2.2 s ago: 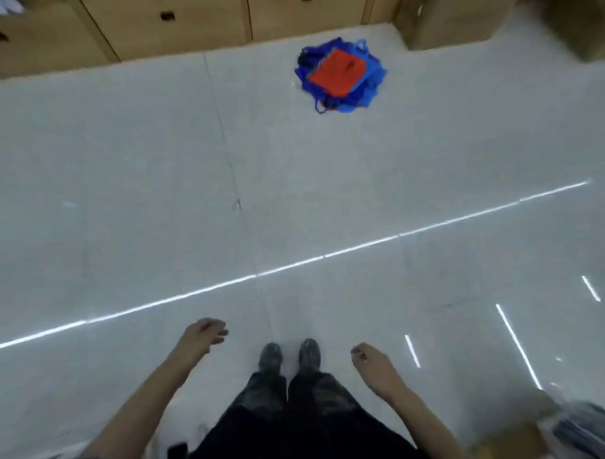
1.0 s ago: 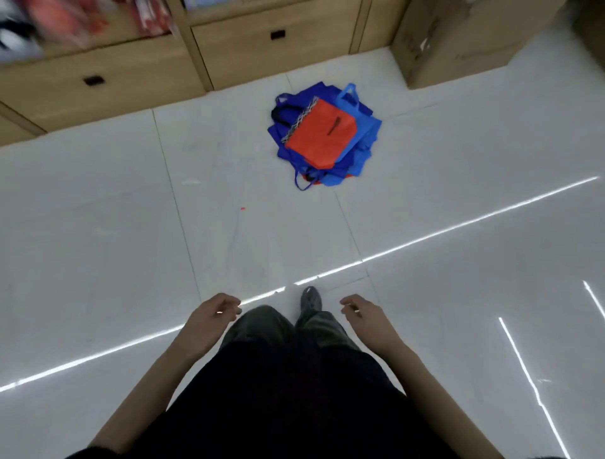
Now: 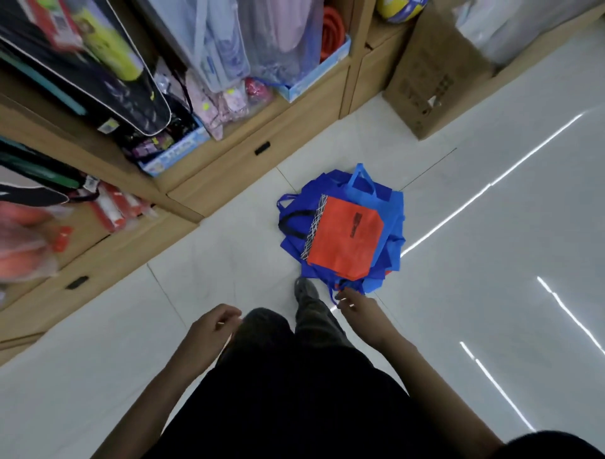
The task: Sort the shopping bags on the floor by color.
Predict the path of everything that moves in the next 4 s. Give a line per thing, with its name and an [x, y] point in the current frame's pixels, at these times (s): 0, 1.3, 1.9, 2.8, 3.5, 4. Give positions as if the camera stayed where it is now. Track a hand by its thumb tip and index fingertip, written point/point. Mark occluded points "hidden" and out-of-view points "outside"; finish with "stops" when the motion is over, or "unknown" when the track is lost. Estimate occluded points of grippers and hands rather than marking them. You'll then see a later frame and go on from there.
red tote bag with black handles: [342, 237] [337, 234] [339, 248] [372, 339] stops
dark blue tote bag: [301, 222] [301, 222] [301, 222] [301, 222] [301, 222] [329, 226]
left hand: [239, 320]/[245, 319] [330, 203]/[333, 190] [348, 210]/[351, 207] [355, 318]/[367, 315] [346, 261]/[359, 253] [339, 236]/[352, 228]
right hand: [342, 302]/[337, 303] [358, 234]/[370, 235] [360, 268]/[358, 269] [341, 352]/[345, 374] [354, 285]/[361, 284] [352, 255]/[351, 259]

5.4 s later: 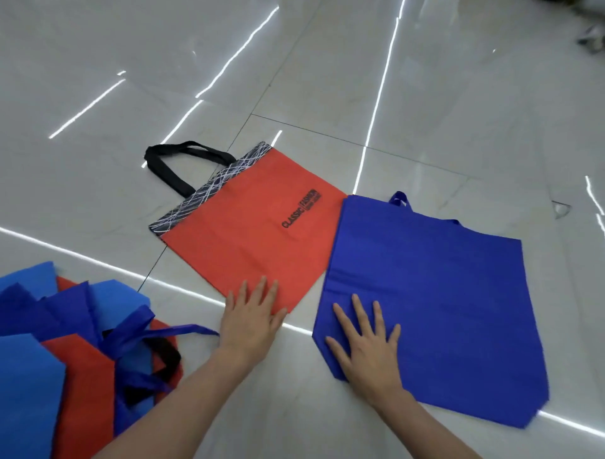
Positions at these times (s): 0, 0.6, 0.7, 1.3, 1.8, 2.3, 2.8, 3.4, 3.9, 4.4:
dark blue tote bag: [433, 308] [392, 284] stops
light blue tote bag: [28, 393] [28, 393] [28, 393] outside outside outside outside stops
dark blue tote bag: hidden hidden hidden outside outside outside outside outside [110, 425] [253, 364]
left hand: [289, 305]/[274, 288] [141, 354]/[128, 322] [67, 398]/[43, 369] outside outside [15, 398]/outside outside outside outside [126, 348]/[105, 332]
right hand: [330, 333]/[336, 317] [231, 344]/[225, 323] [162, 364]/[153, 350] [47, 359]/[43, 359] [86, 289]/[102, 240] [73, 271]/[61, 263] outside outside [194, 289]/[192, 271] [354, 255]/[347, 246]

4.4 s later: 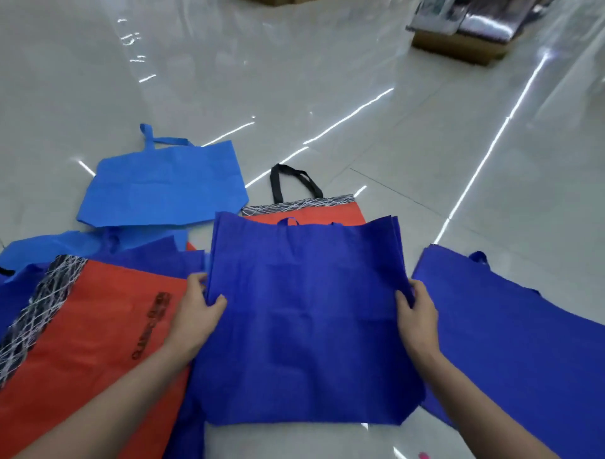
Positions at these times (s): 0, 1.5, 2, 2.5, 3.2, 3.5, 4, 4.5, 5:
dark blue tote bag: [307, 322] [301, 349] [301, 349] [301, 349] [301, 349] [301, 349] hidden hidden hidden
red tote bag with black handles: [90, 345] [134, 372] [297, 261] [300, 257] stops
dark blue tote bag: [19, 289] [19, 289] [19, 289] [19, 289] [299, 331] [440, 372] [472, 385] [415, 320] [415, 320]
light blue tote bag: outside outside outside outside outside outside outside outside [37, 404]
left hand: [221, 294]/[213, 279] [177, 418]/[158, 359] [197, 354]/[154, 324] [183, 377]/[181, 340] [257, 393]/[231, 330] [296, 368]/[286, 321] [221, 396]/[217, 341] [152, 400]/[108, 370] [115, 458]/[143, 420]
right hand: [401, 289]/[397, 280] [212, 323]/[240, 302] [361, 270]/[368, 267] [248, 307]/[246, 309] [382, 313]/[379, 307] [533, 361]/[556, 360] [434, 376]/[448, 354] [257, 350]/[252, 331] [166, 332]/[206, 314]

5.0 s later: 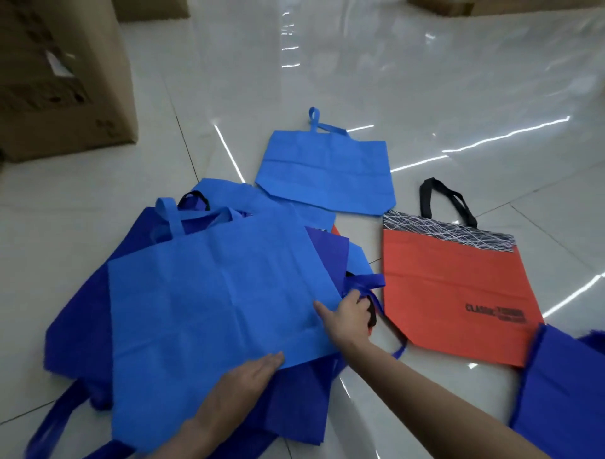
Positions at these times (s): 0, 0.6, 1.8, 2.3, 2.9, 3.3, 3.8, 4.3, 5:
light blue tote bag: [213, 312] [327, 167] stops
dark blue tote bag: [80, 331] [80, 331] [373, 340] outside outside [585, 346] stops
red tote bag with black handles: [293, 330] [293, 330] [293, 330] [293, 330] [293, 330] [293, 330] [215, 330] [394, 294] [465, 295]
dark blue tote bag: hidden [306, 261] [306, 261] [306, 261] [306, 261] [306, 261] [306, 261] [306, 261] [231, 314]
left hand: [263, 387]/[284, 367] [254, 269]/[236, 240] [275, 310]/[264, 312] [485, 331]/[484, 330] [496, 377]/[506, 376] [391, 308]/[397, 302] [239, 319]/[224, 288] [327, 302]/[301, 268] [295, 297]/[283, 309]
right hand: [316, 300]/[346, 299] [389, 197]/[389, 202] [473, 324]/[462, 323] outside [531, 439]/[553, 414] [441, 336]/[441, 326] [281, 287]/[292, 288] [462, 276]/[466, 277] [392, 290]/[392, 283]

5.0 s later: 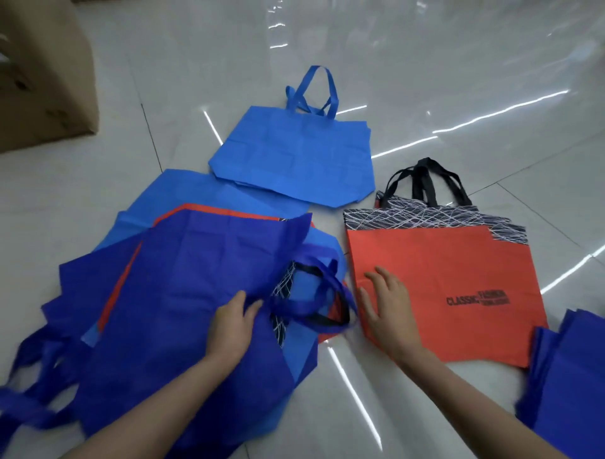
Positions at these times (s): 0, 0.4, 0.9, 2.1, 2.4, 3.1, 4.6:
dark blue tote bag: [189, 317] [219, 298] [280, 289] outside outside outside outside
red tote bag with black handles: [128, 270] [128, 270] [128, 270] [128, 270] [128, 270] [200, 293] [460, 289]
light blue tote bag: [302, 336] [302, 336] [302, 336] [302, 336] [302, 336] [302, 336] [224, 310]
left hand: [257, 296]/[244, 310] [243, 256]/[257, 265] [185, 269]/[169, 268] [525, 431]/[518, 431] [469, 423]/[452, 377] [255, 334]/[226, 306] [299, 371]/[281, 317]
right hand: [361, 285]/[365, 275] [311, 315]/[313, 300] [367, 271]/[374, 265] outside outside/[549, 444] [343, 367]/[342, 350] [382, 324]/[386, 296]

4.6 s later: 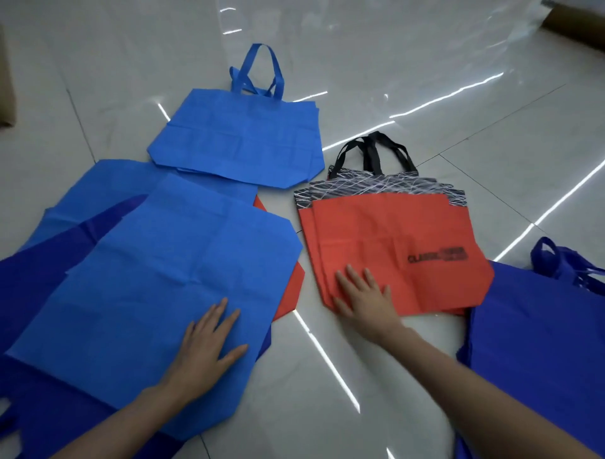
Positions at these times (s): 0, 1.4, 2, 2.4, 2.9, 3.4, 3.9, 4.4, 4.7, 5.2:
red tote bag with black handles: [397, 251] [439, 254] stops
light blue tote bag: [165, 298] [240, 148] [241, 135] stops
dark blue tote bag: [43, 274] [43, 274] [43, 274] [143, 288] [322, 267] [562, 377] outside outside outside hidden
dark blue tote bag: hidden outside outside outside outside [210, 302] [217, 302] [247, 294] [440, 308] outside
left hand: [246, 349]/[233, 300] [170, 280]/[140, 255] [192, 298]/[159, 287] [166, 305]/[136, 264] [319, 430]/[300, 332] [325, 351]/[268, 315] [294, 346]/[297, 316] [334, 381]/[309, 340] [389, 402]/[362, 371] [468, 389]/[433, 340]
right hand: [333, 296]/[338, 269] [288, 181]/[292, 179] [249, 174]/[246, 180] [201, 229]/[200, 236] [426, 277]/[417, 266] outside [377, 326]/[370, 337] [348, 284]/[339, 267] [520, 376]/[529, 369] outside

